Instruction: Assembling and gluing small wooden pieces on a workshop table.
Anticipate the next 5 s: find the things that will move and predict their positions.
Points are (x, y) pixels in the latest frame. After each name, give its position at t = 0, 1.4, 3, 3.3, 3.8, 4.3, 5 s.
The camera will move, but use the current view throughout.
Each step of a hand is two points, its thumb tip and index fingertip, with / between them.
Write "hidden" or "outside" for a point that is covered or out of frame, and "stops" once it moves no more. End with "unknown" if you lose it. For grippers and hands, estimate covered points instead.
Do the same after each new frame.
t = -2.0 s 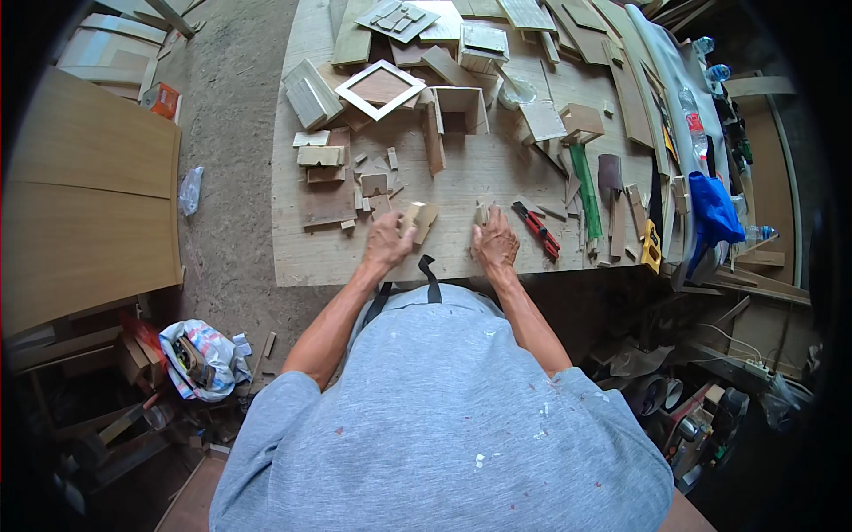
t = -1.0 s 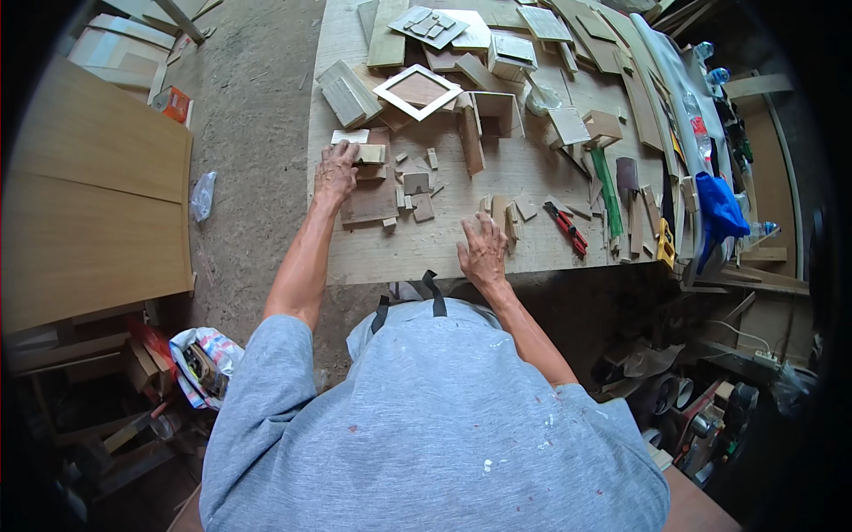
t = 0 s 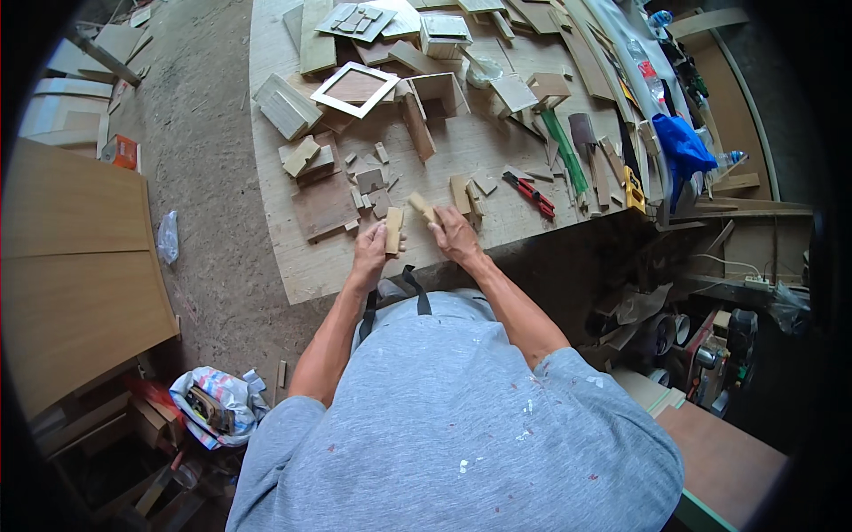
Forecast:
brown rectangular plywood base: (325, 207) (288, 219) (311, 240) (308, 222) (317, 224) stops
tan notched wooden panel: (301, 156) (301, 156) (301, 156) (301, 156) (301, 156) (308, 166) (284, 177)
tan wooden block: (394, 230) (401, 159) stops
light notched wooden block: (423, 209) (431, 213) (440, 208) (452, 189) (431, 179) stops
reddish square plywood piece: (324, 148) (324, 148) (324, 148) (324, 148) (324, 148) (327, 154) (322, 173)
left hand: (384, 224)/(385, 214) (273, 228)/(268, 227) (293, 259)/(286, 250) (293, 238)/(283, 234) (310, 170)/(290, 142) (318, 189)/(309, 152) (303, 189)/(280, 167)
right hand: (432, 227)/(433, 208) (448, 213)/(445, 210) (457, 223)/(455, 216) (462, 205)/(465, 200) (433, 207)/(434, 197) (390, 208)/(380, 176) (395, 194)/(391, 162)

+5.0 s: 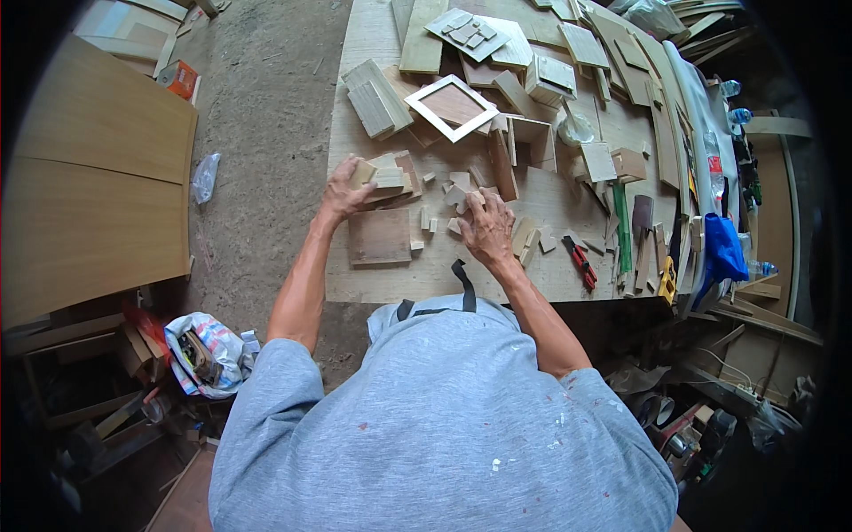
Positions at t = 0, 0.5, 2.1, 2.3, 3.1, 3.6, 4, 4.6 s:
tan notched wooden panel: (362, 173) (358, 233) (369, 247) stops
pale notched wooden panel: (386, 178) (388, 240) stops
greyish notched wooden panel: hidden (372, 192) (372, 192) (372, 192) (372, 192) (372, 192) (386, 165) (367, 197)
light notched wooden block: (522, 237) (522, 237) (522, 237) (522, 237) (522, 237) (503, 233) (507, 230) (510, 228)
left hand: (374, 187)/(357, 157) (380, 252)/(348, 221) unknown
right hand: (464, 225)/(471, 193) (425, 232)/(421, 207) (412, 246)/(425, 226) (409, 259)/(415, 240) (487, 246)/(490, 236) (461, 241)/(465, 230) (503, 237)/(525, 225) (497, 239)/(533, 221)

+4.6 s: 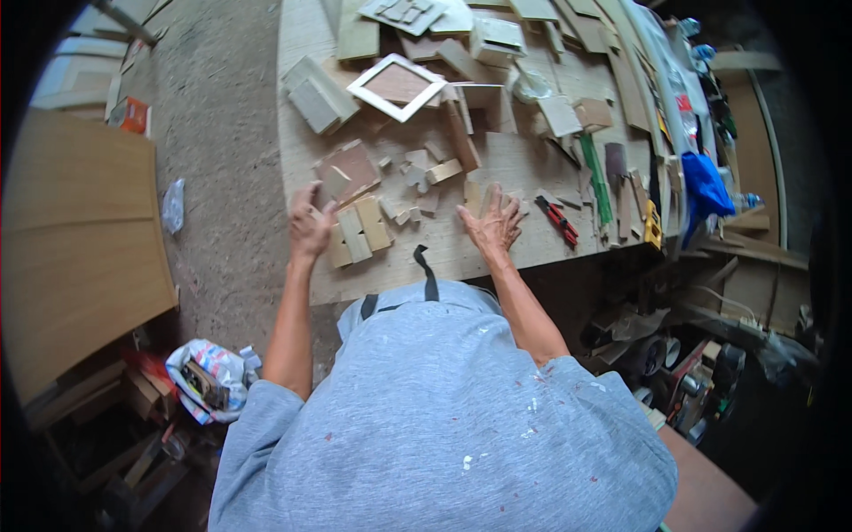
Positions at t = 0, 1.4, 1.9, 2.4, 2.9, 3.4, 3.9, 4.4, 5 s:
brown rectangular plywood base: (354, 229) (378, 265) (493, 242) (515, 219) (515, 218) (516, 214) (522, 210) stops
yellowish notched wooden panel: (374, 225) (398, 260) (509, 241) (534, 225) (533, 218) (521, 210) (532, 212) (552, 208) (497, 215)
pale notched wooden panel: (354, 235) (379, 280) (490, 254) hidden hidden hidden hidden (498, 224) hidden
greyish notched wooden panel: (324, 197) (374, 264) (489, 240) (512, 218) (515, 219) (516, 215) (503, 212) (506, 215) hidden
light notched wooden block: (475, 198) (339, 186) stops
tan notched wooden block: (498, 199) (341, 168) stops
small square wooden tile: (517, 204) (517, 204) (531, 212) (546, 206) hidden hidden hidden hidden hidden
left hand: (336, 205)/(320, 185) (373, 295)/(364, 244) (470, 269)/(480, 220) (505, 243)/(494, 206) (394, 232)/(384, 216) (505, 238)/(503, 202) (484, 243)/(484, 199) (500, 230)/(485, 193) (491, 217)/(485, 204)
right hand: (466, 211)/(499, 186) (465, 238)/(467, 214) (523, 225)/(529, 201) (544, 212)/(540, 189) (444, 208)/(437, 185) (518, 237)/(527, 215) (531, 233)/(523, 186) (545, 240)/(546, 182) (549, 150)/(552, 139)

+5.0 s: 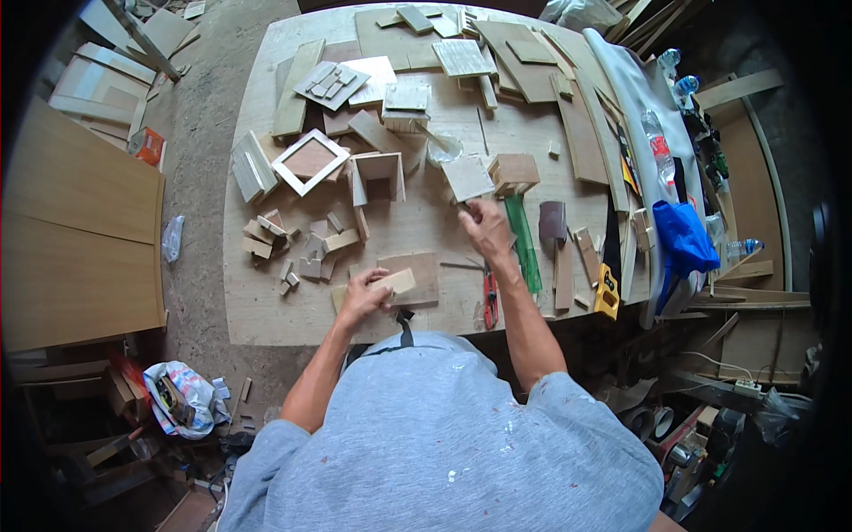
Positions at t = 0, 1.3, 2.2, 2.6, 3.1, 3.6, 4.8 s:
yellowish notched wooden panel: (394, 283) (421, 268) (411, 262) (413, 260) (409, 264) (410, 270) (406, 270)
white-topped miniature wooden table: (467, 178) (535, 128) stops
brown miniature wooden stand: (514, 173) (514, 173) (541, 158) (543, 164) stops
glue cup with stick: (445, 150) (445, 150) (445, 150) (445, 150) (445, 150) (455, 172) (456, 170)
left hand: (390, 285)/(389, 272) (417, 261)/(408, 252) (406, 254)/(398, 247) (407, 253)/(399, 246) (404, 254)/(397, 246) (409, 263)/(400, 252) (397, 261)/(393, 250)
right hand: (461, 216)/(469, 205) (519, 131)/(545, 112) (530, 156)/(550, 149) (532, 162)/(559, 145) (462, 165)/(466, 147) (475, 175)/(475, 168) (473, 222)/(471, 210)

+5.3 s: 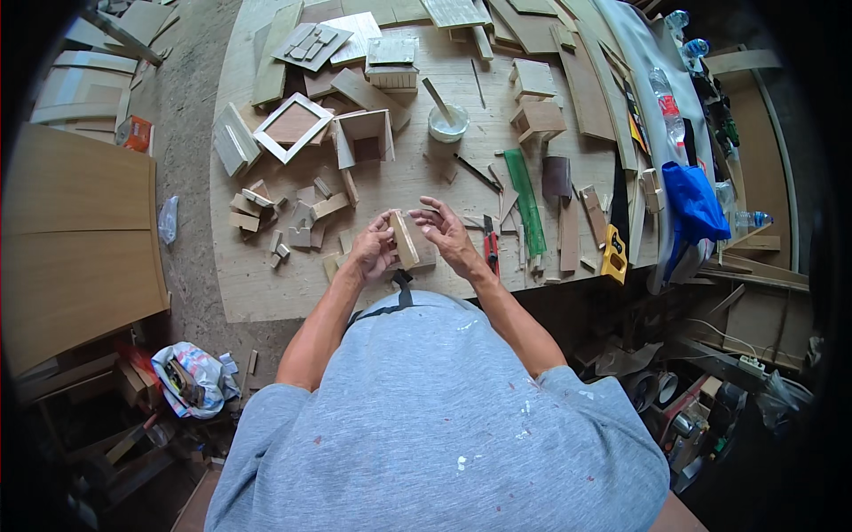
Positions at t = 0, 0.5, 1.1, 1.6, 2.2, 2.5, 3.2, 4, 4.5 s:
yellowish notched wooden panel: (403, 239) (402, 239) (403, 236) (403, 234) (397, 240) (397, 239) (403, 233) (401, 218) (399, 222)
left hand: (393, 227)/(398, 211) (391, 225)/(397, 212) (390, 226)/(393, 213) (389, 233)/(387, 219) (377, 246)/(373, 236) (378, 246)/(373, 234) (387, 246)/(383, 234) (382, 228)/(376, 216) (370, 227)/(379, 214)
right hand: (422, 230)/(421, 200) (434, 239)/(418, 202) (418, 231)/(405, 199) (441, 229)/(433, 202) (450, 135)/(450, 118) (441, 187)/(433, 164) (423, 257)/(406, 218) (428, 221)/(424, 212) (426, 221)/(419, 211)

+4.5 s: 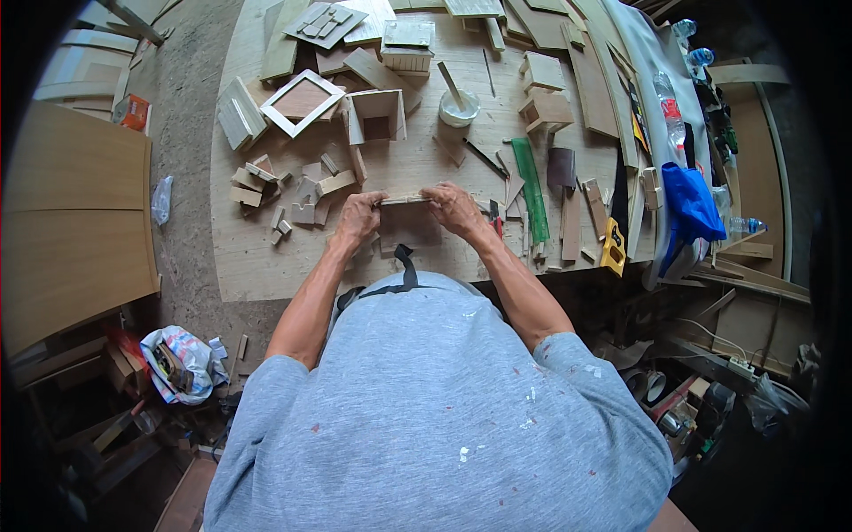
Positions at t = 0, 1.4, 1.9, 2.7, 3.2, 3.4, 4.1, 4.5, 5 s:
pale notched wooden panel: hidden hidden hidden (356, 228) (356, 228) (356, 228) (354, 224) (339, 250) (370, 245)
greyish notched wooden panel: hidden hidden hidden (358, 240) (335, 240) (311, 242) (300, 244) stops
left hand: (375, 207)/(385, 195) (385, 211)/(394, 191) (387, 206)/(392, 202) (339, 237)/(330, 227) (337, 263)/(324, 249) (317, 262)/(301, 250) (369, 236)/(349, 217) (332, 247)/(336, 228) (365, 239)/(372, 234)
right hand: (432, 204)/(425, 193) (436, 206)/(426, 192) (433, 202)/(424, 196) (459, 125)/(466, 106) (454, 119)/(463, 106) (454, 121)/(464, 108) (462, 131)/(462, 113) (457, 116)/(463, 103) (430, 246)/(428, 224)

